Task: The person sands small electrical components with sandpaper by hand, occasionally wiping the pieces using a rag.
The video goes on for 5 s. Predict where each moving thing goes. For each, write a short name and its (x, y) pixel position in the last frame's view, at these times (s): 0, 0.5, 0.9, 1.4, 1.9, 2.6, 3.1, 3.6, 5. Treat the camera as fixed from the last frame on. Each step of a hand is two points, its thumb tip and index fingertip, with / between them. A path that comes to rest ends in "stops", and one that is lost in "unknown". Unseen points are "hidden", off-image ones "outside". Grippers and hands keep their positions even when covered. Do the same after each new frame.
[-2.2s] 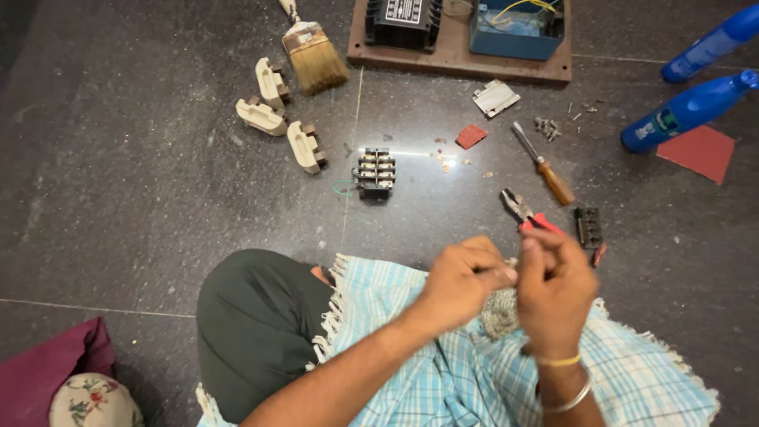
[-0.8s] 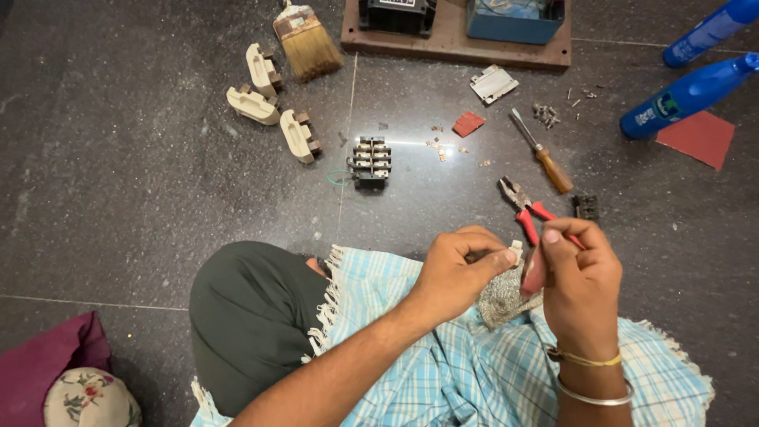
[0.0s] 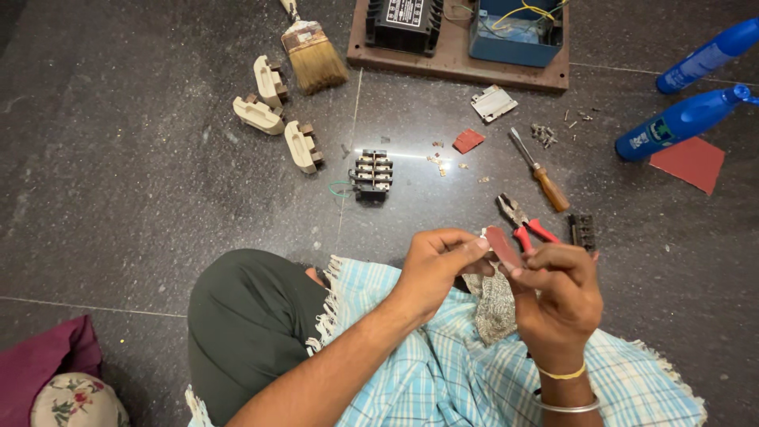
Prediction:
small folded red sandpaper strip: (503, 249) (496, 258) (522, 254) (515, 247) (503, 250) (491, 258) (511, 253) (502, 245) (490, 242)
right hand: (505, 267)/(519, 274) (502, 290)/(525, 244) (537, 252)/(540, 246) (527, 245)/(518, 241) (512, 250)/(506, 253) (482, 265)/(493, 254) (525, 248)/(520, 245) (517, 250)/(516, 247) (495, 251)/(502, 238)

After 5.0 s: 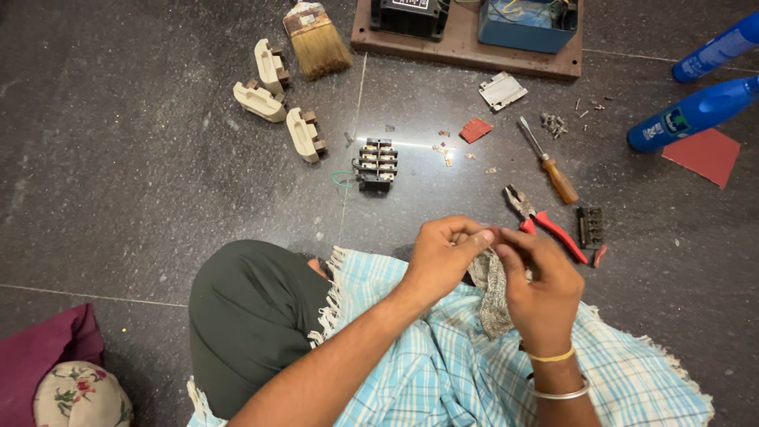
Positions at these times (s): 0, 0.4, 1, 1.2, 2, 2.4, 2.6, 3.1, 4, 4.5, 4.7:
small folded red sandpaper strip: (496, 235) (496, 235) (503, 239) (505, 240) hidden hidden hidden (510, 244) (480, 244) (512, 232) (527, 230)
small silver metal electrical contact: hidden hidden hidden hidden hidden (522, 262) (515, 260) (486, 224) hidden hidden hidden
left hand: (491, 235)/(492, 241) (489, 235)/(493, 240) (503, 249)/(492, 252) (504, 248)/(492, 240) (505, 255)/(509, 249) (490, 273)/(516, 264) (488, 275)/(510, 270) (469, 230)/(490, 224) (447, 232)/(458, 174) (465, 248)/(483, 243) (471, 247)/(473, 221)
right hand: (501, 244)/(508, 230) (493, 246)/(508, 231) (512, 244)/(517, 236) (512, 247)/(521, 235) (511, 253)/(523, 247) (537, 261)/(505, 293) (527, 266)/(515, 297) (524, 249)/(515, 263) (481, 254)/(485, 257) (515, 238)/(508, 250) (535, 237)/(516, 249)

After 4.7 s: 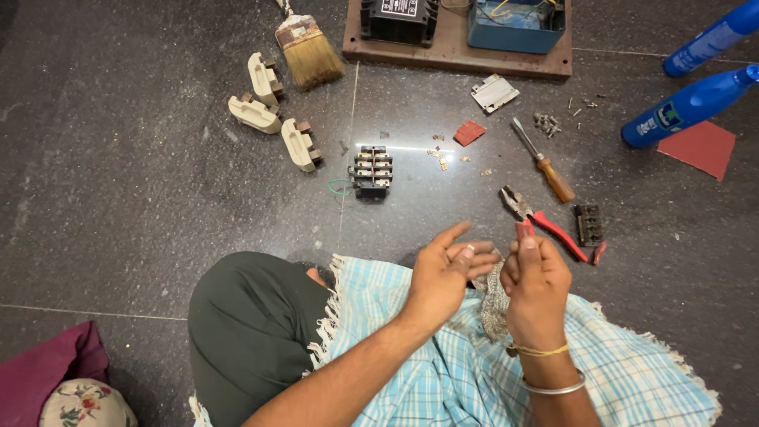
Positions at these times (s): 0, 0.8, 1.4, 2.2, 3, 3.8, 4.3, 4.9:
small folded red sandpaper strip: (523, 231) (524, 234) (513, 239) (502, 243) (506, 243) (506, 248) (508, 238) (508, 241)
left hand: (468, 250)/(469, 225) (485, 245)/(489, 253) (481, 241)/(485, 231) (490, 249)/(494, 250) (487, 250)/(492, 250) (488, 248)/(499, 247) (498, 249)/(502, 243) (496, 247)/(499, 244)
right hand: (531, 238)/(513, 251) (532, 242)/(510, 250) (520, 247)/(505, 253) (508, 251)/(503, 253) stops

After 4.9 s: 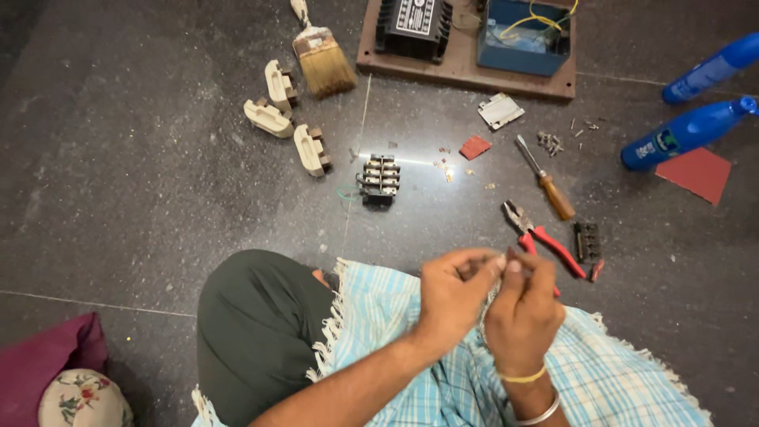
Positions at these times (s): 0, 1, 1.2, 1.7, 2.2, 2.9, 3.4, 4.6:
small folded red sandpaper strip: (512, 254) (582, 247) (562, 255) (522, 261) (513, 256) (504, 262) (504, 249) (512, 263)
left hand: (500, 259)/(503, 257) (483, 252)/(490, 248) (488, 256)/(495, 254) (507, 280)/(513, 255) (500, 270)/(509, 257) (498, 268)/(496, 265) (495, 272)/(499, 272) (504, 273)/(499, 276)
right hand: (517, 261)/(518, 254) (600, 251)/(589, 257) (579, 263)/(571, 265) (527, 267)/(525, 267) (518, 263)/(520, 259) (513, 270)/(510, 260) (510, 258)/(507, 250) (518, 270)/(520, 266)

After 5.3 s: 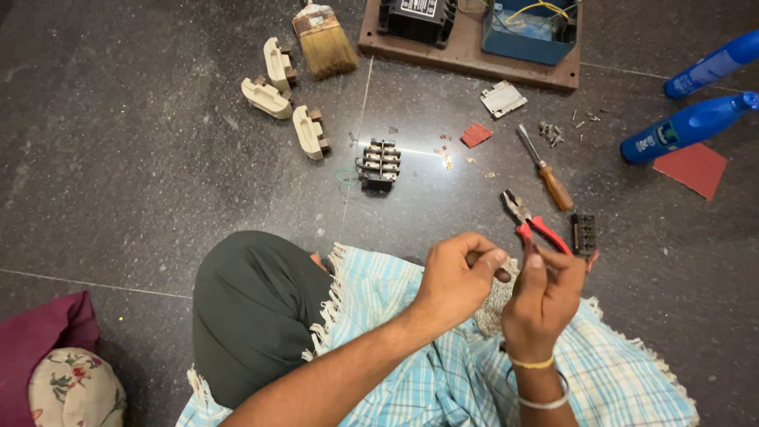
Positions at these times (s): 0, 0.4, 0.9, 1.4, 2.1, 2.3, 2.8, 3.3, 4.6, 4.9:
small folded red sandpaper strip: (529, 248) (521, 241) (522, 241) (515, 245) (514, 252) (517, 241) (515, 246) (515, 245) (500, 247) (502, 229)
small silver metal electrical contact: hidden hidden hidden hidden (503, 238) (505, 242) (506, 247) (508, 253) hidden (499, 245)
left hand: (501, 253)/(503, 259) (504, 254)/(497, 258) (505, 251)/(499, 254) (503, 247)/(500, 254) (494, 228)/(497, 235) (496, 235)/(497, 242) (499, 237)/(497, 245) (501, 244)/(497, 249) (492, 245)/(489, 255) (486, 235)/(487, 242)
right hand: (537, 259)/(536, 258) (522, 248)/(527, 247) (521, 249)/(525, 253) (517, 250)/(523, 250) (517, 255)/(520, 252) (524, 251)/(525, 246) (528, 249)/(524, 244) (526, 249)/(524, 244) (499, 251)/(507, 248) (471, 258)/(490, 247)

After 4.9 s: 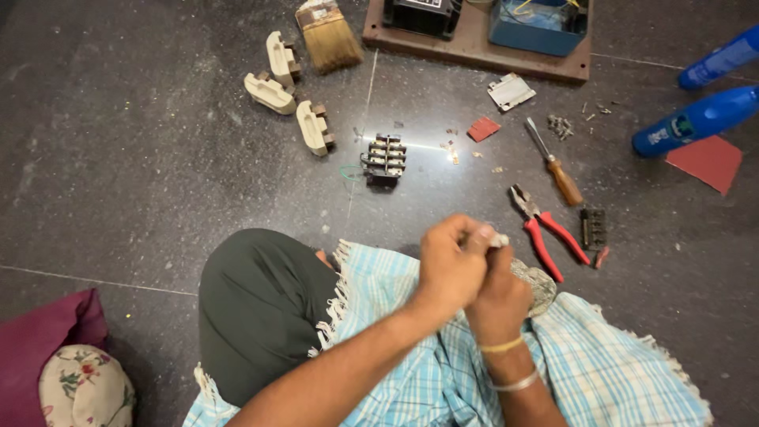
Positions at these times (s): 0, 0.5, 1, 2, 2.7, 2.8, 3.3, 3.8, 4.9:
small folded red sandpaper strip: (502, 222) (504, 200) stops
small silver metal electrical contact: (499, 240) (466, 224) hidden hidden (488, 237) (490, 240) (407, 160) (373, 164) (378, 169)
grey knitted rag: (536, 291) (494, 283) (474, 281) (477, 293) (483, 301) (480, 303) (490, 281) (479, 252) (474, 249)
left hand: (485, 230)/(487, 237) (458, 215)/(461, 225) (478, 240)/(491, 242) (472, 229)/(482, 236) (483, 241)/(487, 244) (485, 237)/(486, 245) (408, 160)/(405, 169) (369, 159)/(369, 163) (374, 166)/(371, 169)
right hand: (471, 253)/(491, 241) (480, 259)/(520, 246) (487, 233)/(485, 241) (484, 240)/(493, 250) (496, 245)/(483, 262) (487, 248)/(485, 270) (495, 237)/(504, 251) (474, 242)/(487, 231) (465, 245)/(476, 236)

